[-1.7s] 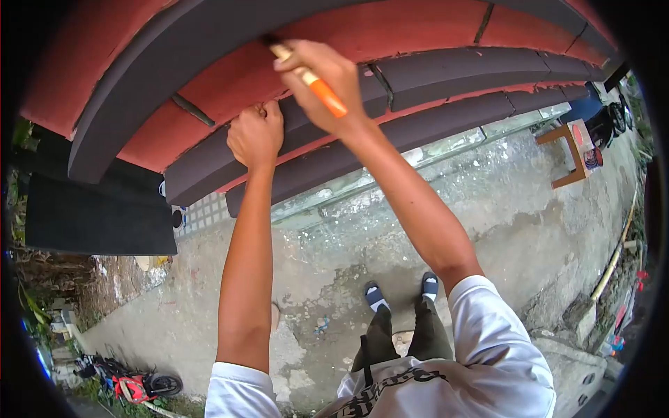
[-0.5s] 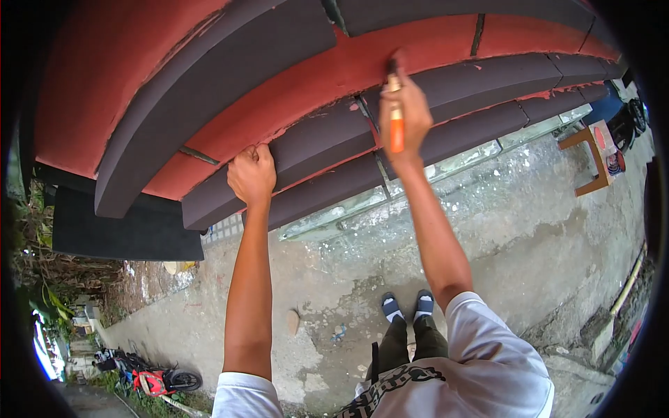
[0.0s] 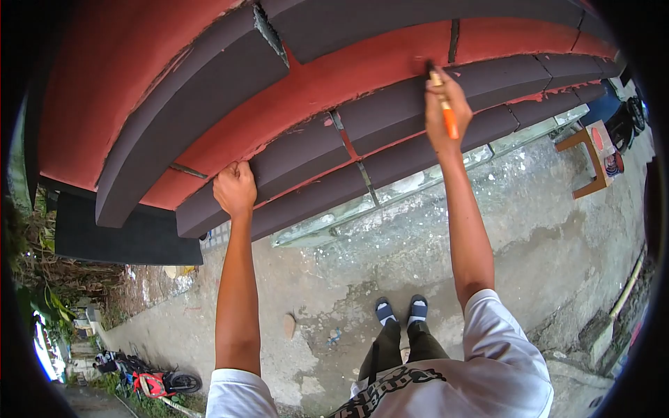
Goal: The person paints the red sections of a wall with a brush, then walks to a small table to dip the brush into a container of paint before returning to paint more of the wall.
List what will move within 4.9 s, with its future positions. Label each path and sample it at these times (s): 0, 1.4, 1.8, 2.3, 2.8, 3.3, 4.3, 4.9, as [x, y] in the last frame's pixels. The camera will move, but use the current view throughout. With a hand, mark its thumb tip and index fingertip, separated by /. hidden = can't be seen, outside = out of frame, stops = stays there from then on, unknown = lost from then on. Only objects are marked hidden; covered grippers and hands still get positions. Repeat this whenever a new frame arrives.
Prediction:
paintbrush with orange-tipped handle: [439, 89] [397, 117] [308, 116] [239, 165] [198, 186] [192, 186] [262, 148] [234, 161]
left hand: [240, 163]/[241, 174] [240, 163]/[239, 176] [191, 195]/[193, 205] stops
right hand: [432, 85]/[433, 86] [404, 113]/[409, 108] [291, 112]/[307, 95] [227, 159]/[226, 150] [185, 184]/[187, 176] [182, 181]/[183, 178] [240, 128]/[243, 130] [223, 158]/[216, 154]

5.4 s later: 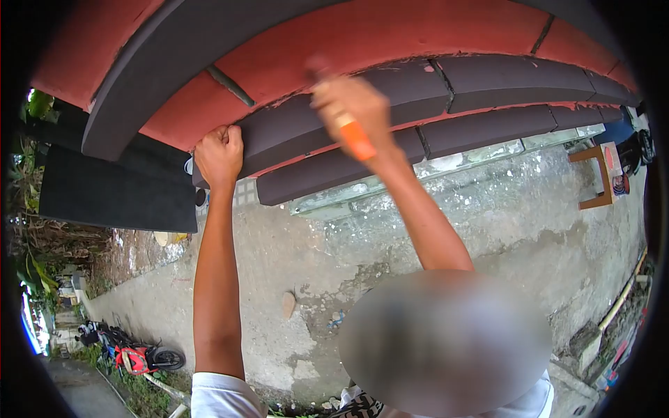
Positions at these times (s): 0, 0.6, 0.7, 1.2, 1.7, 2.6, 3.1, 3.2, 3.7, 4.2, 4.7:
paintbrush with orange-tipped handle: [334, 107] [352, 90] [296, 113] [361, 71] [417, 73] [293, 111] [299, 88] [247, 109] [328, 75] [225, 106] [490, 39]
right hand: [324, 107]/[324, 103] [345, 81]/[343, 78] [293, 120]/[292, 113] [354, 64]/[356, 65] [407, 66]/[407, 69] [284, 109]/[284, 110] [285, 86]/[285, 86] [244, 106]/[241, 104] [316, 69]/[316, 69] [216, 97]/[213, 97] [479, 23]/[482, 16]

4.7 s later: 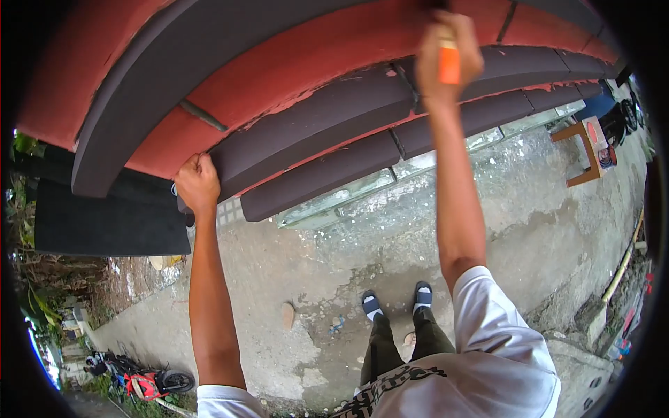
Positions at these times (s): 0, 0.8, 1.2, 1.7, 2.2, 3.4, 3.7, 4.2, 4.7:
paintbrush with orange-tipped handle: [445, 37] [520, 47] [514, 65] [493, 57] [457, 63] [485, 40] [423, 66] [332, 92] [319, 109]
left hand: [202, 155]/[202, 163] [197, 156]/[198, 167] [197, 154]/[197, 168] [198, 153]/[198, 166] [366, 90]/[351, 104] [373, 80]/[357, 97] [362, 101]/[349, 112] [232, 132]/[234, 141] [222, 141]/[231, 146]
right hand: [433, 22]/[436, 14] [512, 36]/[512, 33] [507, 56]/[508, 54] [486, 51]/[488, 49] [444, 68]/[446, 60] [474, 40]/[467, 30] [414, 76]/[404, 68] [321, 104]/[314, 103] [316, 117]/[304, 116]

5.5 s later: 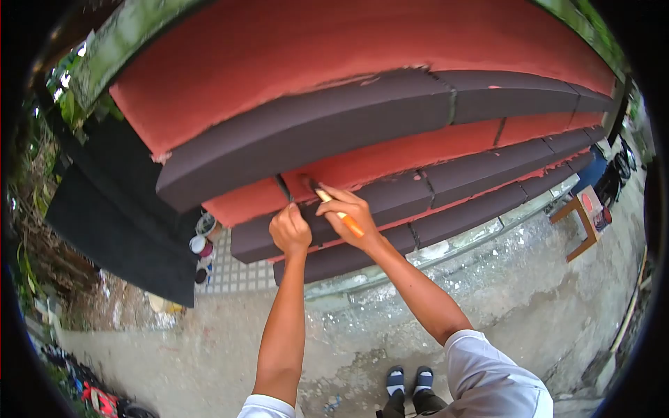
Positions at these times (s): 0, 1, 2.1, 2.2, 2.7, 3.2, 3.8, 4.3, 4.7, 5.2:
paintbrush with orange-tipped handle: [329, 202] [555, 363] [630, 313] [631, 305] hidden [648, 235] [648, 217] [638, 203] [621, 207] [607, 213]
left hand: [294, 204]/[297, 210] [402, 283]/[403, 286] [507, 340]/[505, 344] [512, 336]/[510, 340] [571, 265]/[570, 266] [584, 257]/[583, 259] [597, 236]/[596, 239] [599, 214]/[599, 217] [602, 219]/[601, 222] [605, 229]/[604, 231]
right hand: [327, 213]/[323, 209] [554, 361]/[556, 350] [632, 310]/[629, 307] [634, 302]/[630, 299] unknown

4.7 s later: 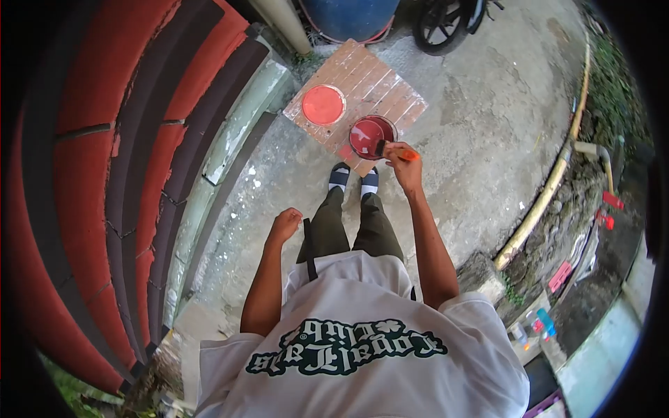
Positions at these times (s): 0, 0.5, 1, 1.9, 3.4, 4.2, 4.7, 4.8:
paintbrush with orange-tipped handle: [392, 150] [370, 134] [368, 133] [398, 147] [214, 338] [208, 402] [187, 396] [186, 397]
left hand: [298, 215]/[301, 216] [312, 229]/[314, 230] [313, 234]/[315, 234] [308, 223]/[309, 223] [289, 297]/[293, 296] [316, 341]/[319, 339] [281, 357]/[281, 357] [275, 358]/[276, 359]
right hand: [390, 152]/[388, 146] [366, 134]/[364, 131] [367, 139]/[362, 131] [405, 144]/[399, 142] [213, 338]/[203, 335] [206, 404]/[202, 400] [185, 397]/[183, 394] [184, 398]/[182, 396]

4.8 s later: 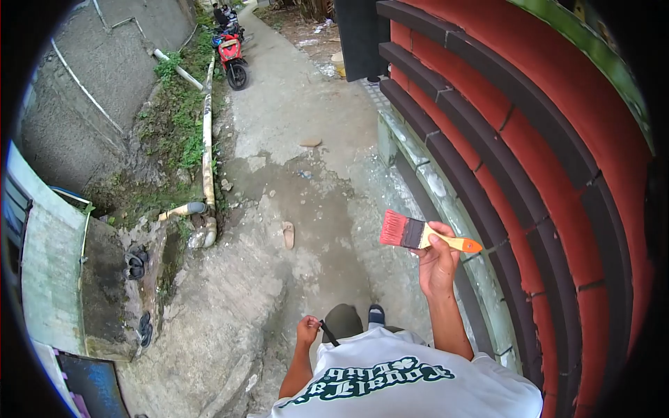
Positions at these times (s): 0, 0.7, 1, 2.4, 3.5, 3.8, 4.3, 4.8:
paintbrush with orange-tipped handle: [429, 236] [344, 107] [346, 88] [359, 53] [381, 23] [376, 19] [377, 21] [382, 27]
left hand: [319, 321]/[318, 320] [286, 227]/[287, 226] [287, 200]/[287, 200] [382, 44]/[384, 50] stops
right hand: [434, 235]/[432, 222] [347, 105]/[349, 101] [348, 85]/[351, 83] [356, 51]/[364, 53] [381, 24]/[382, 21] [375, 21]/[375, 18] [376, 23]/[376, 21] [381, 27]/[381, 25]

